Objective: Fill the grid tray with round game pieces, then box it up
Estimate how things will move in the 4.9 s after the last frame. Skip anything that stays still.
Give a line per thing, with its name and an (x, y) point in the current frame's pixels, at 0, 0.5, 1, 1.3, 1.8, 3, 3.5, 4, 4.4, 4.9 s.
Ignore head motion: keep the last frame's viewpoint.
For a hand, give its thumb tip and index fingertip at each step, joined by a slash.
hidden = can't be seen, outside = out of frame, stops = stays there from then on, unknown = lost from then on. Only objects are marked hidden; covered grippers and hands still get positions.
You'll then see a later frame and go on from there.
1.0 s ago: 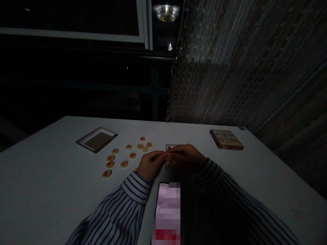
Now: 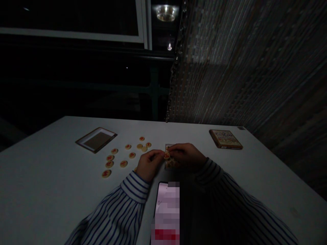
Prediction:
round wooden game piece with red character: (167, 155) (166, 154) (166, 152) (166, 153) (167, 154) (167, 155) (168, 154) (170, 157) (170, 161) (170, 162)
left hand: (164, 154)/(165, 153) (163, 153)/(164, 152) (164, 152)/(163, 152) (164, 153)/(164, 153) (164, 153)/(165, 153) (165, 154)/(165, 152) (164, 154)/(165, 152) (163, 157)/(165, 154) (164, 160)/(166, 155) (164, 161)/(167, 156)
right hand: (171, 154)/(167, 151) (170, 154)/(167, 151) (169, 154)/(167, 149) (170, 153)/(167, 149) (171, 154)/(167, 151) (167, 158)/(164, 152) (168, 157)/(166, 151) (170, 161)/(168, 155) (170, 163)/(168, 158) (170, 164)/(170, 161)

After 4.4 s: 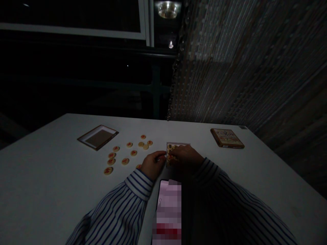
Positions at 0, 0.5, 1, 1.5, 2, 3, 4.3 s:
right hand: (172, 161)/(170, 156) (171, 162)/(171, 159) (172, 163)/(171, 160) (172, 163)/(172, 162) (172, 164)/(172, 161) (195, 169)/(189, 158) (202, 158)/(200, 156)

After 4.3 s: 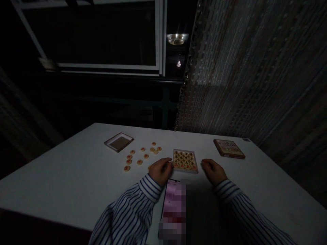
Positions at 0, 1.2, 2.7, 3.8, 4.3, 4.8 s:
left hand: (171, 164)/(172, 160) (161, 184)/(162, 186) (160, 160)/(161, 162) (151, 153)/(150, 146) stops
right hand: (203, 163)/(202, 162) (202, 165)/(201, 165) (177, 157)/(176, 156) (157, 151)/(158, 151) (155, 151)/(157, 152) (155, 149)/(155, 149)

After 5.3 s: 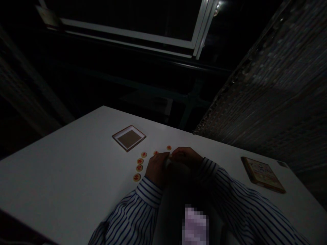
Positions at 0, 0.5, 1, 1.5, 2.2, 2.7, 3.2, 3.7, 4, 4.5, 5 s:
round wooden game piece with red character: (171, 157) (170, 159) hidden hidden hidden hidden (169, 168) stops
left hand: (170, 163)/(170, 154) (171, 161)/(172, 158) (170, 165)/(170, 162) (169, 167)/(168, 166) (162, 161)/(162, 154) (161, 161)/(162, 153) (160, 157)/(162, 152) (164, 156)/(165, 154) (165, 156)/(165, 154) (166, 156)/(166, 155) (171, 159)/(170, 157)
right hand: (172, 158)/(172, 157) (172, 158)/(172, 159) (178, 155)/(176, 155) (177, 157)/(176, 157) (168, 158)/(167, 154) (167, 158)/(167, 156) (166, 155)/(164, 155) (167, 154)/(165, 157) (167, 155)/(165, 157) (171, 152)/(169, 155) (184, 154)/(180, 154)

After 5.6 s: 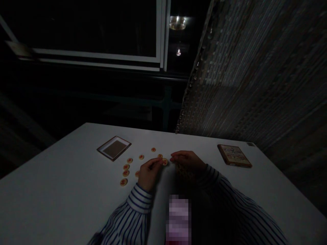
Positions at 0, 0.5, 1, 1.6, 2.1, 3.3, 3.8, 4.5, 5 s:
round wooden game piece with red character: (165, 162) (176, 162) (180, 163) stops
left hand: (163, 162)/(163, 159) (175, 162)/(176, 160) (178, 163)/(178, 162) (177, 164)/(178, 163) stops
right hand: (175, 158)/(171, 156) (183, 163)/(178, 160) (183, 164)/(180, 162) stops

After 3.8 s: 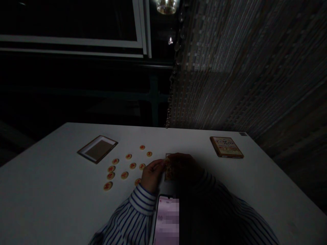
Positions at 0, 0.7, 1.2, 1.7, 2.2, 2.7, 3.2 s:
right hand: (170, 163)/(167, 158) (172, 162)/(169, 159) (171, 163)/(168, 160) (169, 166)/(167, 159) (169, 163)/(167, 160) (169, 169)/(166, 158) (167, 166)/(167, 163)

